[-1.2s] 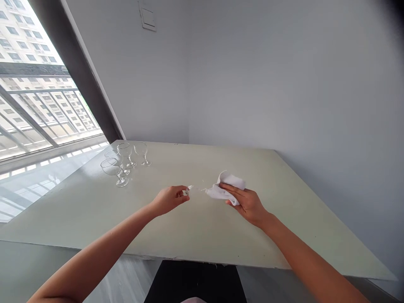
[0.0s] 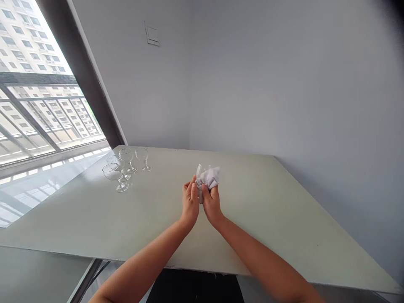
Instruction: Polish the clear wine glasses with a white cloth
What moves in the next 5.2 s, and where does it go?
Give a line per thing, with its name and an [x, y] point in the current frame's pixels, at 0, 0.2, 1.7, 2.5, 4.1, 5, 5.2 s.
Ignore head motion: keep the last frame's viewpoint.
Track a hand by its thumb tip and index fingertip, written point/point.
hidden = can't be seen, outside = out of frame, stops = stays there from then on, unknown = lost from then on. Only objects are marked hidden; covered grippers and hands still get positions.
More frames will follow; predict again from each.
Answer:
white cloth: [209, 178] [207, 184] [201, 197] [196, 222] [196, 222] [221, 197] [216, 204]
clear wine glass: [203, 179] [205, 181] [187, 178] [191, 181] [265, 166] stops
clear wine glass: [143, 160] [143, 160] [143, 160] [143, 160] [143, 160] [192, 178] [199, 187]
left hand: [194, 186]/[196, 177] [196, 183]/[197, 178] [189, 180]/[189, 174] [198, 188]/[187, 170] [154, 161]/[140, 158] [188, 185]/[188, 174] [200, 194]/[193, 177]
right hand: [204, 186]/[204, 178] [201, 187]/[200, 184] [208, 188]/[206, 185] [196, 189]/[195, 190] [226, 188]/[225, 194] [228, 184]/[231, 180] [219, 188]/[220, 185]

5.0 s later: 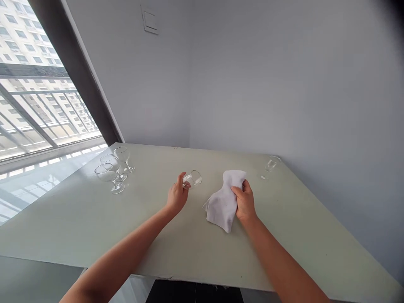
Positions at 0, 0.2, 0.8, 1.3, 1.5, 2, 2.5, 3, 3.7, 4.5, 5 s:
white cloth: [224, 202] [218, 211] [202, 218] [202, 214] [203, 219] [201, 207] [202, 209] [201, 208] [224, 183] [216, 192] [220, 199]
clear wine glass: [192, 179] [200, 189] [203, 199] [207, 199] [208, 204] [203, 197] [203, 196] [203, 196] [193, 195] [215, 186] [224, 182]
left hand: [188, 186]/[188, 175] [201, 197]/[193, 178] [203, 205]/[201, 189] [196, 200]/[204, 188] [198, 211]/[201, 196] [195, 198]/[198, 193] [194, 198]/[196, 194] [190, 200]/[193, 195] [186, 201]/[180, 209] [209, 191]/[208, 180] [219, 198]/[219, 189]
right hand: [231, 187]/[235, 182] [222, 192]/[223, 189] [205, 212]/[198, 198] [205, 209]/[200, 203] [206, 220]/[198, 210] [211, 204]/[204, 201] [210, 206]/[203, 200] [208, 208]/[201, 203] [226, 196]/[213, 189] [228, 184]/[221, 186] [223, 186]/[218, 189]

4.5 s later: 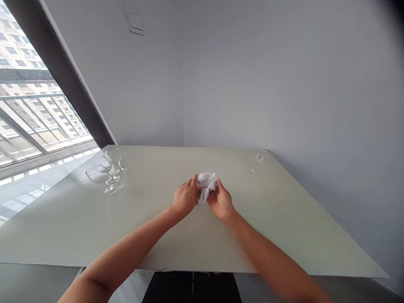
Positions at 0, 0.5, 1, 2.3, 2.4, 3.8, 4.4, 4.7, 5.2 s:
white cloth: [206, 186] [211, 193] [200, 206] [200, 202] [201, 206] [200, 220] [200, 220] [200, 220] [197, 216]
clear wine glass: [205, 181] [213, 176] [191, 180] [178, 180] [178, 180] [243, 159] [247, 157] stops
left hand: [199, 186]/[198, 176] [208, 192]/[209, 184] [199, 189]/[205, 184] [194, 186]/[191, 183] [195, 188]/[194, 187] [201, 198]/[203, 192] [201, 198]/[203, 194] [201, 197]/[203, 193] [172, 176]/[172, 173]
right hand: [217, 178]/[211, 180] [212, 180]/[208, 183] [202, 188]/[198, 193] [201, 188]/[197, 193] [200, 189]/[197, 194] [237, 168]/[237, 171] [241, 165]/[242, 168] [242, 164]/[244, 165] [200, 201]/[199, 197]

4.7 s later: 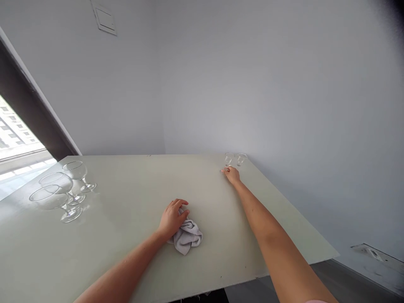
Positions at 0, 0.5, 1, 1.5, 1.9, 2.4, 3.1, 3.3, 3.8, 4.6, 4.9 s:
white cloth: [187, 236] [183, 231] [185, 228] [194, 220] [205, 197] [190, 215] [191, 231] [187, 225] [187, 229] [182, 227] [184, 235]
clear wine glass: [56, 203] [56, 203] [54, 203] [114, 197] [185, 194] [185, 204] [181, 220] [186, 208] [180, 212] [181, 211] [179, 218]
left hand: [186, 210]/[188, 205] [153, 190]/[153, 186] [77, 204]/[47, 210] [122, 200]/[121, 196] [174, 198]/[179, 194] [177, 207]/[182, 199] [176, 223]/[182, 212] [173, 217]/[178, 204] [171, 216]/[173, 214] [172, 214]/[175, 205] [169, 221]/[173, 217]
right hand: [224, 170]/[225, 171] [185, 215]/[184, 210] [185, 212]/[188, 215] [198, 198]/[197, 198] [210, 192]/[206, 193] [188, 219]/[183, 211] [192, 232]/[189, 226] [191, 213]/[189, 213] [187, 220]/[185, 217] [189, 212]/[190, 213] [185, 226]/[184, 222]

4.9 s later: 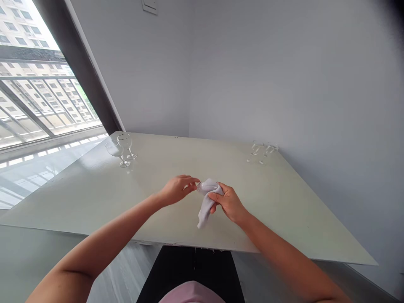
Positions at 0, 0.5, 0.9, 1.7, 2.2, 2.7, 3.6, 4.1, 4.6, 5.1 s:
white cloth: [208, 200] [205, 207] [223, 185] [206, 171] [199, 176] [197, 188] [192, 181] [197, 188] [192, 201] [191, 210]
clear wine glass: [205, 186] [202, 195] [204, 191] [201, 179] [196, 169] [198, 171] [180, 166] [180, 159] [185, 162] [209, 153]
left hand: [196, 187]/[198, 186] [197, 197]/[196, 199] [196, 201]/[198, 203] [199, 191]/[196, 181] [193, 182]/[190, 171] [201, 176]/[201, 172] [186, 168]/[185, 169] [191, 167]/[189, 163] [196, 171]/[187, 161] [208, 170]/[198, 152]
right hand: [210, 193]/[208, 191] [208, 211]/[204, 208] [226, 193]/[217, 186] [215, 165]/[209, 167] [203, 176]/[198, 176] [201, 178]/[196, 181] [190, 193]/[186, 187] [199, 180]/[196, 177] [202, 184]/[197, 192] [207, 168]/[206, 169]

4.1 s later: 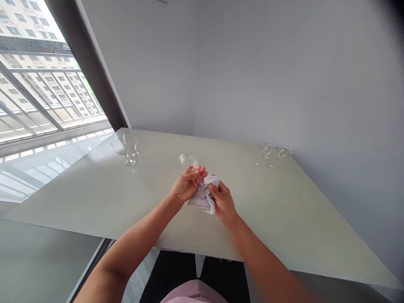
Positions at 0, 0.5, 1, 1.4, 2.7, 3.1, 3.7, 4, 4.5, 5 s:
white cloth: [206, 195] [200, 208] [199, 217] [199, 217] [207, 210] [215, 205] [221, 190] [214, 196] [215, 197] [212, 204]
clear wine glass: [191, 166] [195, 169] [219, 158] [251, 153] stops
clear wine glass: [122, 151] [122, 151] [122, 151] [122, 151] [122, 153] [155, 160] [210, 173] [212, 182] [216, 184] [210, 191]
left hand: [200, 172]/[198, 167] [205, 177]/[196, 165] [217, 175]/[207, 155] [201, 188]/[204, 177] [133, 156]/[121, 153] unknown
right hand: [209, 186]/[205, 183] [211, 189]/[205, 197] [215, 172]/[214, 173] [244, 162]/[243, 165] [212, 192]/[212, 188] [221, 181]/[219, 180] [227, 181]/[221, 174] [214, 192]/[209, 185] [215, 190]/[212, 188] [216, 198]/[212, 195]

